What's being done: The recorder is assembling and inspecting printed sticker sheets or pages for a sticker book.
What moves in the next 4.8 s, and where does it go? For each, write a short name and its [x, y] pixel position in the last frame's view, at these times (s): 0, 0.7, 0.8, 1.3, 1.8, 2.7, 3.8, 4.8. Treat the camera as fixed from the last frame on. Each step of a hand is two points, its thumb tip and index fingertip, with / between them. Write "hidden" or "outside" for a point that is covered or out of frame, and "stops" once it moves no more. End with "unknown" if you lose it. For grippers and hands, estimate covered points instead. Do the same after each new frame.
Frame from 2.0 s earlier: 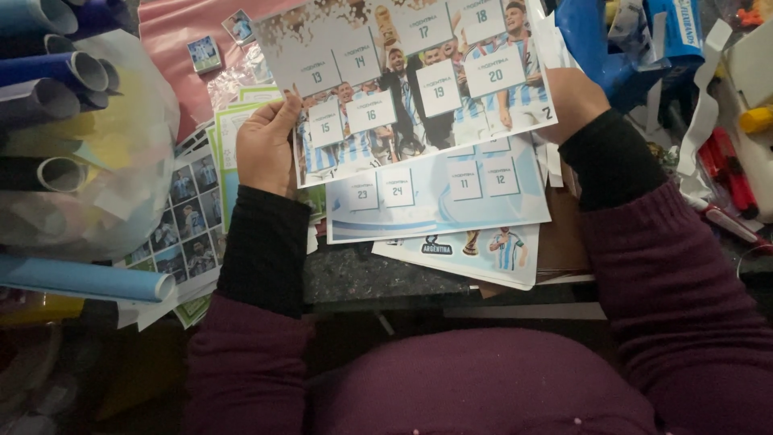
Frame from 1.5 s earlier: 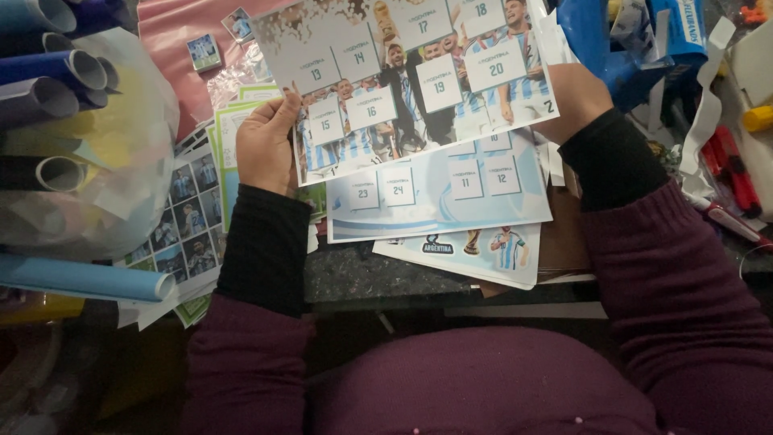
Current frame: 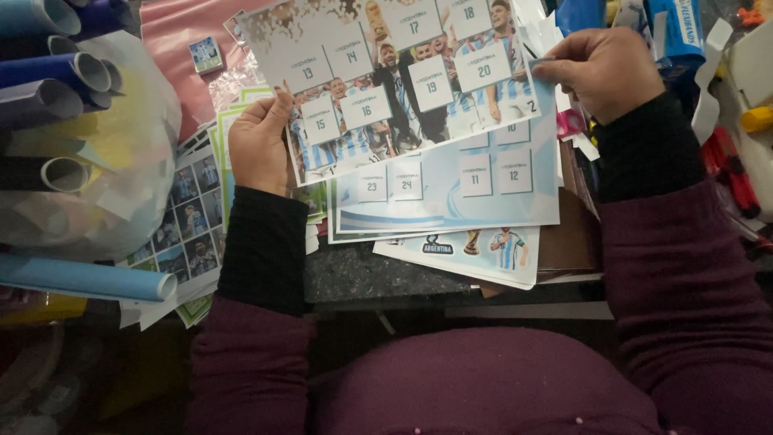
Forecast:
team celebration album page (slots 13-20): [389, 73] [389, 76] [388, 77] [383, 78] [383, 80] [379, 74] [379, 70] [410, 84]
light blue Argentina album page (slots 9-12, 21-24): [443, 167] [436, 171] [430, 175] [465, 149] [472, 148] [464, 150] [451, 152] [418, 209]
left hand: [280, 95]/[294, 101] [280, 96]/[294, 102] [279, 96]/[294, 103] [279, 97]/[289, 101] [278, 95]/[288, 101] [273, 91]/[283, 98] [272, 91]/[285, 96] [298, 100]/[305, 107]
right hand: [540, 69]/[544, 71] [534, 98]/[528, 95] [532, 111]/[522, 106] [554, 62]/[562, 66] [559, 58]/[576, 71] [537, 93]/[563, 50] [528, 101]/[542, 82] [534, 52]/[530, 62]

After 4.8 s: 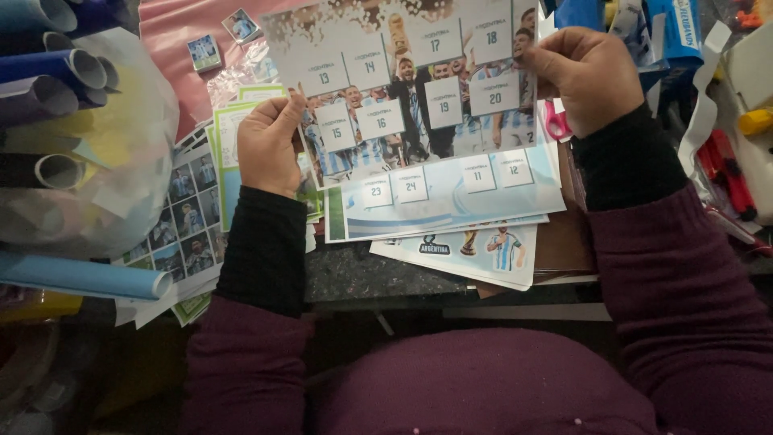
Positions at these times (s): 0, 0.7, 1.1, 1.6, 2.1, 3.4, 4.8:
team celebration album page (slots 13-20): [407, 82] [425, 71] [435, 80] [460, 103] [463, 103] [454, 127] [454, 119]
left hand: [294, 98]/[302, 105] [412, 123]/[413, 119] [402, 114]/[408, 97] [401, 116]/[410, 103] [411, 120]/[414, 104] [403, 108]/[410, 68] [391, 91]/[406, 57]
right hand: [531, 51]/[527, 61] [441, 139]/[449, 130] [437, 147]/[452, 119] [468, 125]/[492, 43] [462, 119]/[475, 70] [475, 116]/[512, 59] [533, 83]/[529, 98]

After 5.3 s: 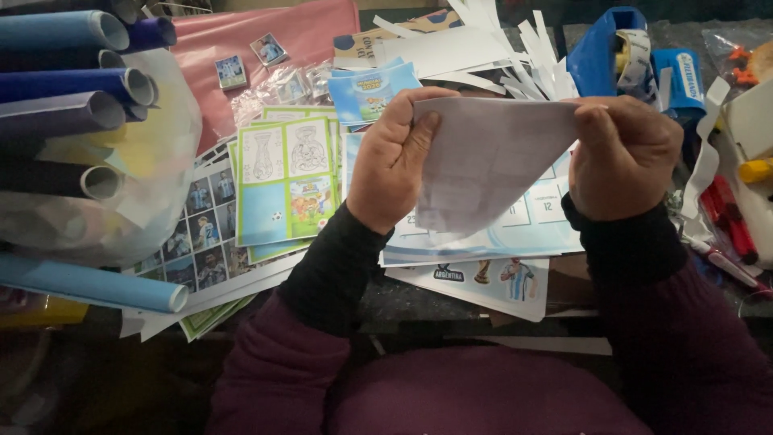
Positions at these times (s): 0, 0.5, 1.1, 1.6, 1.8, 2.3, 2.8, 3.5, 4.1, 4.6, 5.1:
team celebration album page (slots 13-20): [486, 155] [478, 153] [451, 164] [438, 170] [437, 168] [438, 168] [442, 170] [441, 174] stops
left hand: [434, 117]/[454, 104] [419, 109]/[441, 102] [392, 108]/[405, 99] [390, 124]/[396, 120] [389, 125]/[395, 124] [389, 126]/[396, 124] [390, 127]/[396, 130] stops
right hand: [596, 116]/[571, 129] [546, 119]/[535, 129] [488, 131]/[481, 130] [455, 177]/[446, 141] [447, 218]/[426, 206] [447, 247]/[430, 225] [446, 246]/[429, 227] [461, 250]/[439, 227] [464, 249]/[451, 240] [462, 252]/[450, 244] [465, 252]/[448, 246]

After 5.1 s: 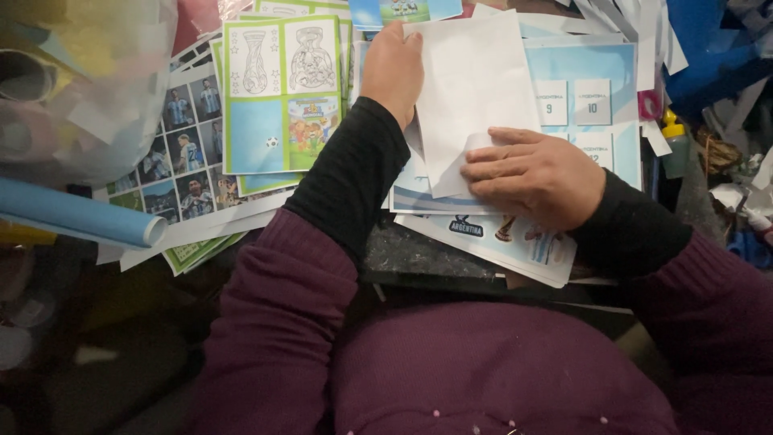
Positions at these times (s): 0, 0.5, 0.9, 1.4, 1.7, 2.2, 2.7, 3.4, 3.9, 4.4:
team celebration album page (slots 13-20): [476, 101] [477, 98] [475, 101] [475, 102] [473, 103] [498, 79] [529, 118] [539, 79] [551, 82] [519, 114]
left hand: [418, 31]/[422, 33] [417, 32]/[418, 27] [417, 32]/[422, 31] [417, 30]/[420, 34] [416, 30]/[420, 31] [439, 14]/[443, 8] [477, 19]/outside [492, 78]/[489, 67] [483, 90]/[472, 91] [461, 92]/[453, 98]
right hand: [492, 199]/[474, 190] [491, 174]/[480, 155] [483, 160]/[479, 113] [470, 181]/[464, 129] [463, 194]/[455, 137] [500, 156]/[515, 72] [525, 23]/outside outside outside [578, 33]/[581, 35]

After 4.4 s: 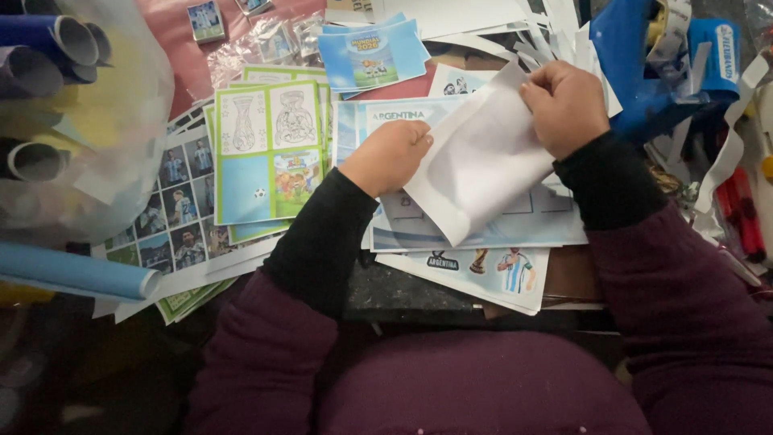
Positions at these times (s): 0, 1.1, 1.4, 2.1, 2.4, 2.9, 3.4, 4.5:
team celebration album page (slots 13-20): [483, 155] [486, 162] [482, 162] [484, 158] [482, 158] [472, 154] [481, 143] [492, 127]
left hand: [430, 139]/[425, 144] [425, 143]/[426, 147] [426, 144]/[425, 147] [418, 136]/[419, 140] [418, 137]/[419, 141] [410, 133]/[407, 136] [420, 155]/[429, 167] [439, 137]/[444, 148]
right hand: [524, 87]/[527, 88] [462, 281]/[447, 197] [508, 249]/[525, 165] [441, 309]/[439, 206] [449, 316]/[439, 217] [515, 218]/[521, 164] [530, 151]/[525, 141] [504, 88]/[502, 85]

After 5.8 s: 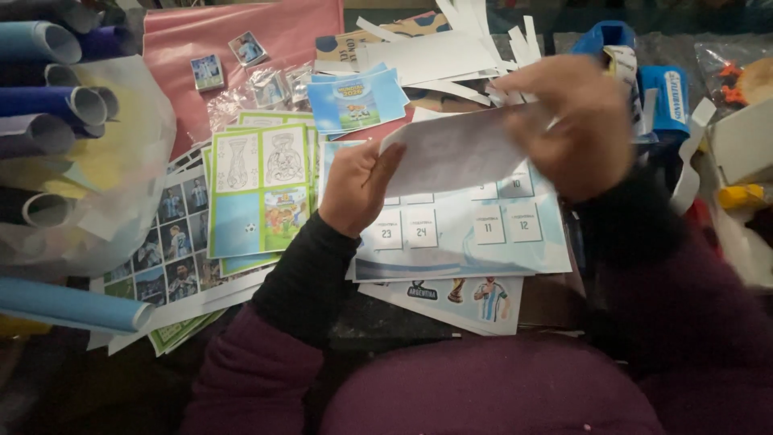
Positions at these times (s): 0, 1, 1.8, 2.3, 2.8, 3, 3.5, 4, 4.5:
team celebration album page (slots 13-20): [461, 151] [461, 152] [423, 163] [519, 163] [483, 168] [452, 163] [476, 168] [438, 111] [396, 103]
left hand: [398, 147]/[409, 138] [392, 149]/[392, 142] [404, 159]/[403, 162] [385, 164]/[381, 161] [430, 172]/[435, 157] [429, 172]/[435, 160] [396, 161]/[401, 148] [349, 127]/[350, 114] [295, 121]/[299, 107]
right hand: [517, 102]/[511, 93] [592, 92]/[593, 93] [438, 164]/[451, 175] [582, 156]/[581, 148] [517, 156]/[516, 146] [464, 162]/[461, 161] [585, 127]/[591, 133] [591, 153]/[590, 149] [549, 188]/[556, 182]

